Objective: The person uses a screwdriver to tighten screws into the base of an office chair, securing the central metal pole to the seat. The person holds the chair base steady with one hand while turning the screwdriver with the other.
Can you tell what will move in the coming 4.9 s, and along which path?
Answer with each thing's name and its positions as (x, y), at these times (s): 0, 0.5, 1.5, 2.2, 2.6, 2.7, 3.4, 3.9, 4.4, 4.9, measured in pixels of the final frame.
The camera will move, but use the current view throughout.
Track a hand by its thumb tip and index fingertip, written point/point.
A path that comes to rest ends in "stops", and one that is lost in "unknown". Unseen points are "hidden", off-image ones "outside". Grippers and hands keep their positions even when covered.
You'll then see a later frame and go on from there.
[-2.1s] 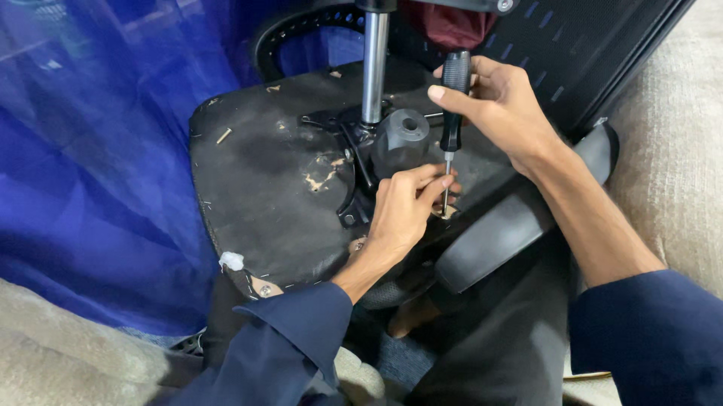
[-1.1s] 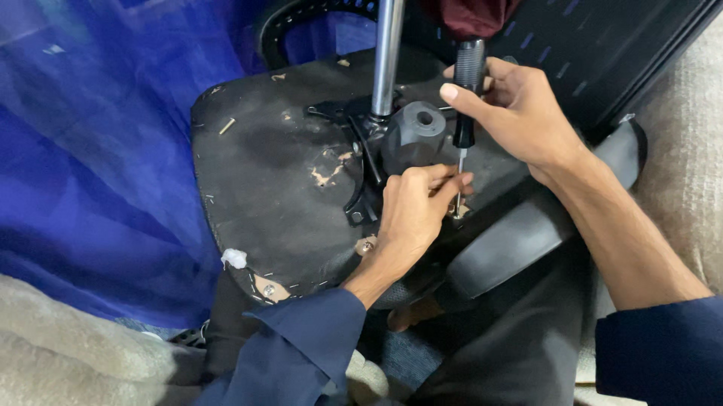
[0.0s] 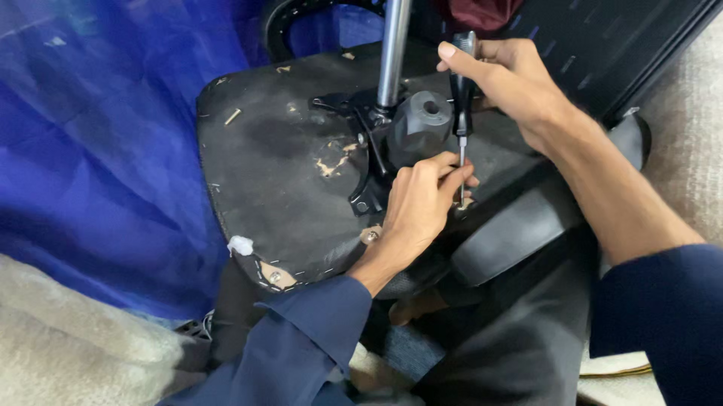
black-handled screwdriver: (462, 113) (462, 113) (467, 107) (465, 112) (474, 113) (478, 114) (474, 116) stops
left hand: (466, 168)/(468, 169) (468, 166)/(466, 175) (463, 178)/(466, 160) (466, 174)/(465, 172) (466, 168)/(467, 163) (467, 173)/(462, 168) (468, 180)/(466, 167) (463, 193)/(464, 154) (462, 178)/(465, 163) (465, 177)/(465, 176)
right hand: (448, 55)/(447, 73) (450, 49)/(442, 49) (473, 36)/(463, 22) (477, 37)/(466, 31) (483, 29)/(475, 31) (475, 38)/(471, 29) (502, 23)/(476, 39) (490, 37)/(470, 34) (496, 28)/(466, 36) (492, 30)/(470, 36)

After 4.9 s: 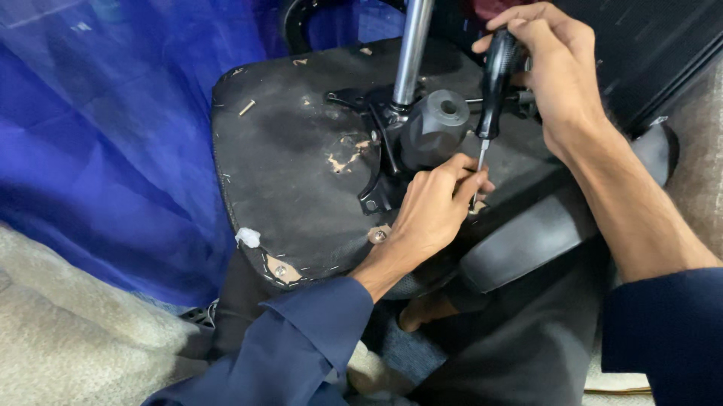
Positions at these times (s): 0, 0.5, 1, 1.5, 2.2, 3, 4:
right hand: (519, 21)/(496, 27) (500, 26)/(494, 27) (499, 28)/(493, 27) (513, 15)/(492, 30) (506, 13)/(494, 9) (540, 5)/(508, 27) outside/(505, 21)

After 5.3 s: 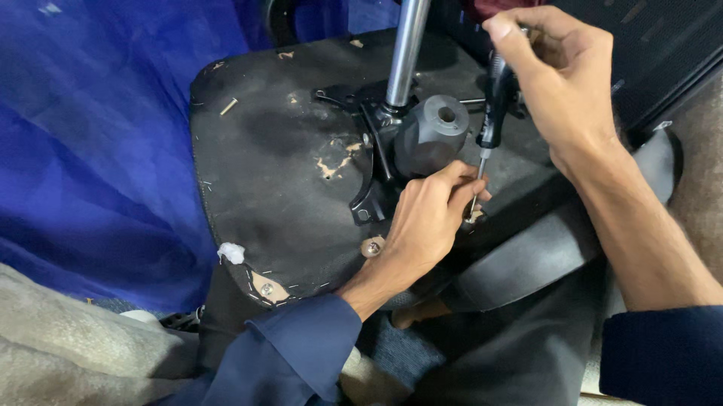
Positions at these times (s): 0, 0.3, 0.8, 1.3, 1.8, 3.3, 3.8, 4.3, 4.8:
right hand: (498, 23)/(490, 20) (517, 18)/(500, 28) (495, 36)/(488, 30) (531, 17)/(490, 32) (510, 27)/(491, 33) (501, 36)/(491, 28) (499, 45)/(491, 27) (491, 42)/(486, 23) (501, 32)/(491, 22)

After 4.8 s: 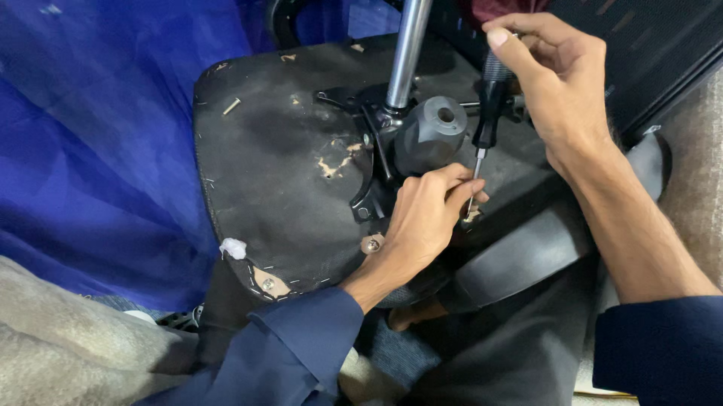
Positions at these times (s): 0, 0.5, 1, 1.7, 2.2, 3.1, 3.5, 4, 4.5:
left hand: (477, 182)/(478, 182) (477, 182)/(475, 183) (477, 183)/(480, 176) (477, 183)/(475, 181) (476, 182)/(478, 178) (465, 211)/(472, 185) (463, 209)/(475, 182) (468, 212)/(473, 187) (472, 192)/(477, 179)
right hand: (500, 36)/(490, 26) (502, 41)/(489, 31) (520, 31)/(496, 30) (489, 53)/(488, 38) (492, 48)/(489, 34) (498, 44)/(518, 12) (493, 51)/(514, 21) (479, 49)/(511, 21) (542, 37)/(520, 29)

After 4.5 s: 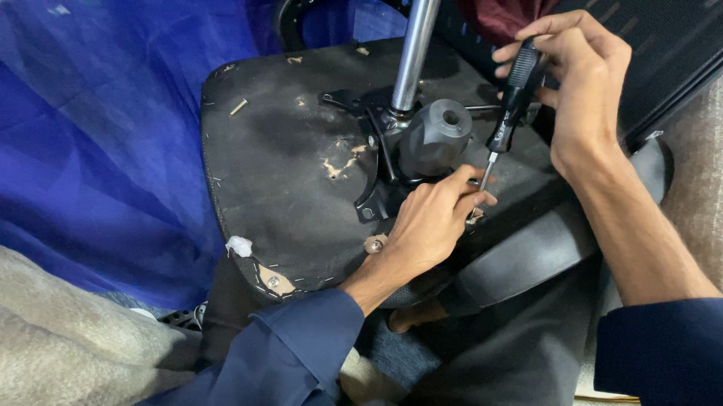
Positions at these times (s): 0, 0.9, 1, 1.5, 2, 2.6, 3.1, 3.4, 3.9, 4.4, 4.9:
black-handled screwdriver: (505, 127) (501, 126) (499, 125) (496, 123) (491, 121) (498, 123) (489, 122) (503, 123) (495, 120) stops
left hand: (478, 194)/(482, 181) (488, 185)/(483, 184) (483, 190)/(477, 189) (483, 183)/(482, 187) (478, 180)/(490, 170) (488, 182)/(487, 176) stops
right hand: (551, 40)/(529, 32) (530, 29)/(510, 31) (542, 33)/(513, 40) (539, 29)/(501, 39) (540, 9)/(494, 33) (512, 28)/(494, 39) (524, 28)/(491, 41) outside/(499, 38) (533, 18)/(499, 38) (519, 34)/(500, 26) (518, 34)/(499, 29)

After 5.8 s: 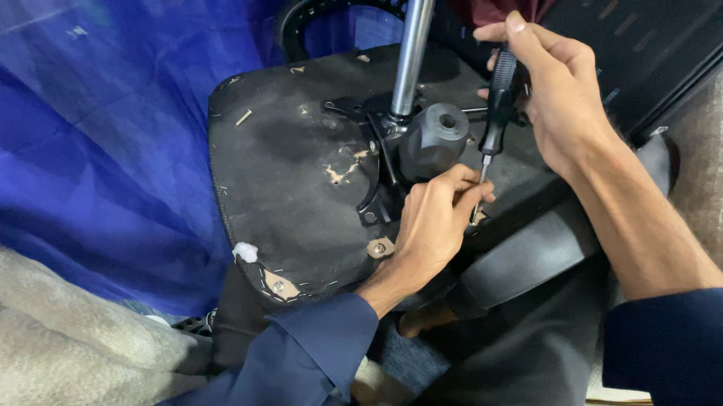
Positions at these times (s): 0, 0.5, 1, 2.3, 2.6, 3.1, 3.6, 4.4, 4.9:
right hand: (518, 30)/(485, 44) (505, 39)/(491, 46) (493, 48)/(482, 45) (507, 41)/(497, 35) (500, 48)/(495, 43) (498, 44)/(492, 43) (502, 46)/(494, 44) (520, 28)/(490, 37) (516, 37)/(491, 45)

